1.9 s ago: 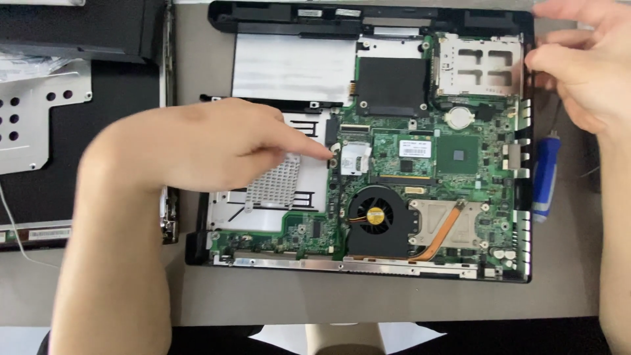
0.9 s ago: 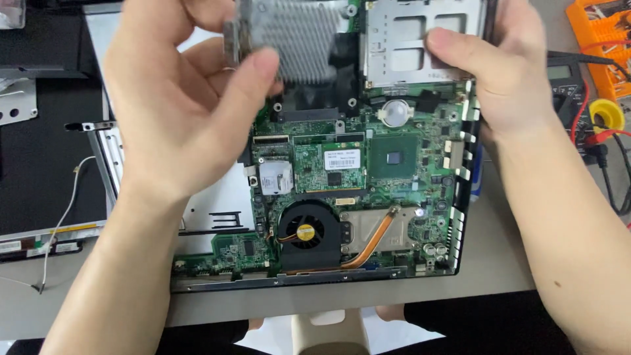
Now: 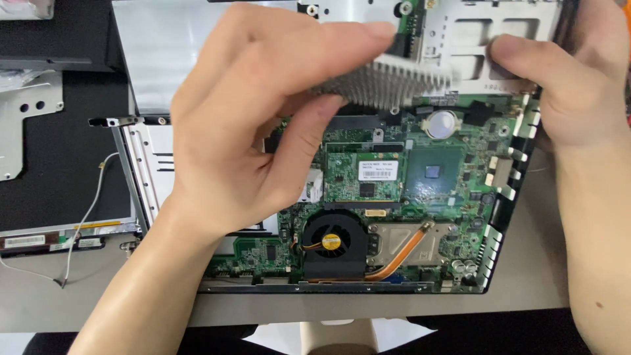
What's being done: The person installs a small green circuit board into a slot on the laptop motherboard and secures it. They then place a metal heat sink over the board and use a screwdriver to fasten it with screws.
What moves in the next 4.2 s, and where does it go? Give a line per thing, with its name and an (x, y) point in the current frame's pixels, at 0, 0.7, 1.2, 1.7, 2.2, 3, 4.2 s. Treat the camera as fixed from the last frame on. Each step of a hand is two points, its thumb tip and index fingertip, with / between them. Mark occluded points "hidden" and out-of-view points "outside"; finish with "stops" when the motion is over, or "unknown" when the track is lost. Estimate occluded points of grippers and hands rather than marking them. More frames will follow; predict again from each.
silver finned heat sink: (380, 81) (433, 38) (460, 161) (474, 155) (477, 143) (475, 137) (473, 8)
open laptop base with motherboard: (340, 138) (340, 131) (343, 134) (347, 135) (347, 131) (346, 126) (336, 122)
left hand: (329, 78)/(364, 42) (381, 25)/outside (434, 140)/(472, 108) (445, 126)/(482, 114) (442, 184)/(468, 128) (431, 178)/(477, 116) (416, 54)/outside
right hand: (497, 43)/outside (496, 17)/outside (499, 19)/outside outside outside outside outside

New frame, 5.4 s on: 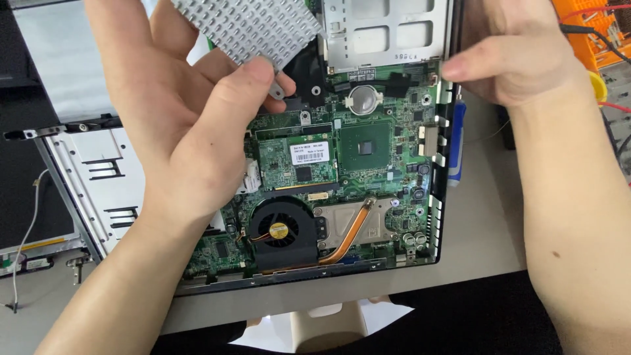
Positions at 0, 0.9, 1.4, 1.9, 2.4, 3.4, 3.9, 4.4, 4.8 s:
silver finned heat sink: (254, 28) (255, 33) (248, 38) (236, 87) (265, 88) (275, 103) (276, 111) (275, 111) (280, 114)
open laptop base with motherboard: hidden hidden (252, 125) (254, 122) (251, 110) (252, 115) (252, 121) stops
left hand: (257, 60)/outside (256, 77)/outside (250, 93)/outside (224, 99)/(222, 17) (249, 51)/(268, 30) (243, 57)/(278, 46) (240, 63)/(282, 50) (238, 63)/(285, 49) (240, 67)/(286, 58)

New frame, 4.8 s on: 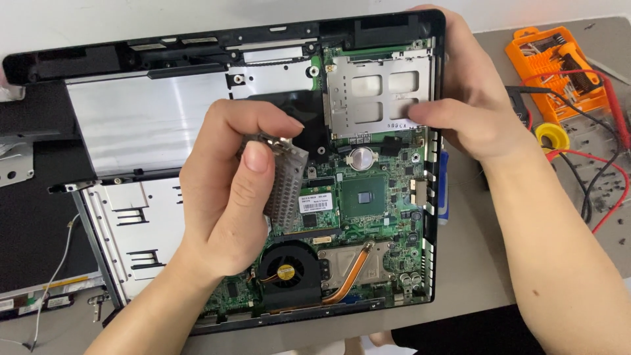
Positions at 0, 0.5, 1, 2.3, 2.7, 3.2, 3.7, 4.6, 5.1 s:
silver finned heat sink: (284, 179) (286, 180) (282, 184) (276, 224) (283, 166) (338, 181) (349, 196) (357, 190) (356, 186)
open laptop base with motherboard: (256, 176) (255, 173) (251, 176) (275, 180) (243, 185) (228, 185) (223, 215) stops
left hand: (252, 147)/(290, 129) (254, 149)/(292, 125) (260, 156)/(288, 125) (271, 248)/(284, 185) (249, 178)/(261, 114) (314, 181)/(334, 137) (322, 190)/(334, 173) (322, 204)/(343, 168) (328, 207)/(340, 171)
right hand: (414, 107)/(408, 26) (399, 99)/(398, 24) (404, 101)/(399, 33) (395, 69)/(396, 37) (387, 74)/(381, 29) (410, 50)/outside (361, 227)/(353, 157) (379, 211)/(370, 140) (374, 216)/(373, 142)

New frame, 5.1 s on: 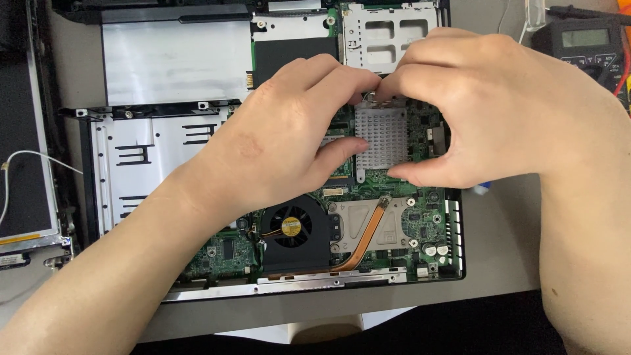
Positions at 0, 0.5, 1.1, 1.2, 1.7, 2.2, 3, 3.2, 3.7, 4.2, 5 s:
silver finned heat sink: (381, 134) (379, 135) (378, 134) (379, 134) (380, 135) (381, 139) (400, 175) stops
blue-handled screwdriver: (483, 186) (483, 186) (483, 186) (483, 186) (483, 186) (483, 186) (483, 186) (483, 186) (483, 186) (589, 131) (558, 70)
black multimeter with leads: (590, 57) (590, 57) (590, 57) (590, 57) (590, 57) (590, 57) (590, 57) (590, 57) (590, 57) (590, 57) (465, 15)
yellow solder spool: outside outside outside outside outside outside outside outside outside outside (578, 59)
left hand: (357, 146)/(372, 95) (357, 148)/(370, 88) (358, 150)/(372, 76) (359, 149)/(372, 75) (362, 145)/(367, 101) (367, 148)/(370, 95) unknown
right hand: (396, 171)/(395, 99) (396, 182)/(388, 90) (398, 173)/(387, 103) (398, 173)/(387, 99) (395, 171)/(389, 99) (422, 171)/(421, 68) outside outside outside outside outside

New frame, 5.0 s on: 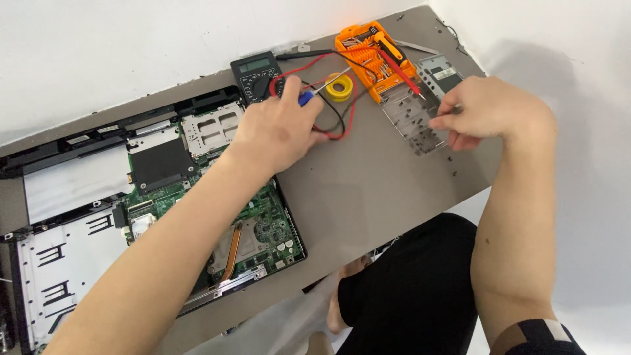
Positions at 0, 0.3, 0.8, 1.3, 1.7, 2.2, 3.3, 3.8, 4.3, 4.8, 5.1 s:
blue-handled screwdriver: (307, 98) (296, 79) (267, 29) (237, 48) outside (204, 73) (76, 140) (61, 142) (67, 142) (61, 138) (123, 158)
black multimeter with leads: (261, 85) (282, 90) stops
yellow solder spool: (339, 88) (326, 64) stops
small dark screw: (450, 158) (450, 158) (459, 167) (437, 155) (390, 155) (411, 77) (266, 162) (270, 163) (270, 165) (236, 167) (231, 171)
left hand: (325, 137)/(309, 110) (312, 100)/(314, 54) (287, 34)/(294, 29) (240, 46)/(285, 56) (37, 154)/(129, 112) (258, 82)/(261, 53) (130, 153)/(131, 138) (140, 163)/(138, 140) (152, 172)/(147, 140) (155, 181)/(150, 142) (180, 182)/(69, 112)
right hand: (435, 124)/(446, 138) (445, 49)/(453, 61) (465, 176)/(462, 167) (447, 163)/(444, 155) (382, 178)/(423, 138) (416, 81)/(410, 69) (272, 170)/(297, 121) (270, 172)/(296, 122) (270, 172)/(293, 126) (269, 156)/(269, 110) (259, 140)/(259, 119)

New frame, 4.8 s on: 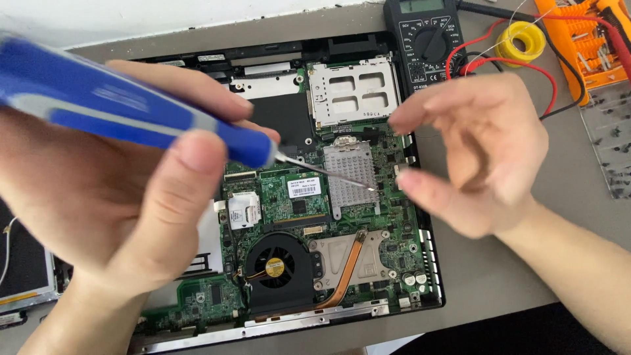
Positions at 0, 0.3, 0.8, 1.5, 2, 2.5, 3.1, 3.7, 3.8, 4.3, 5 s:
silver finned heat sink: (350, 173) (350, 173) (350, 173) (349, 178) (354, 166) (317, 147) stops
blue-handled screwdriver: (148, 113) (237, 164) (299, 175) (273, 159) (265, 152) outside outside outside outside outside (204, 63)
small dark screw: (372, 189) (364, 193) (350, 200) (331, 210) (366, 196) hidden hidden hidden hidden hidden hidden
small dark screw: hidden hidden hidden hidden hidden hidden hidden hidden hidden outside (569, 253)
left hand: (264, 195)/(264, 126) (291, 195)/(160, 59) (334, 197)/(298, 107) (307, 182)/(249, 75) (325, 176)/(152, 91) outside (622, 66)/outside outside outside unknown
right hand: (403, 169)/(434, 105) (380, 135)/(391, 105) (370, 133)/(382, 112) (351, 197)/(348, 181) (349, 202)/(359, 191) (587, 74)/(584, 73) (599, 70)/(610, 80) (608, 74)/(630, 74) (612, 76)/outside outside (552, 254)/(563, 227)

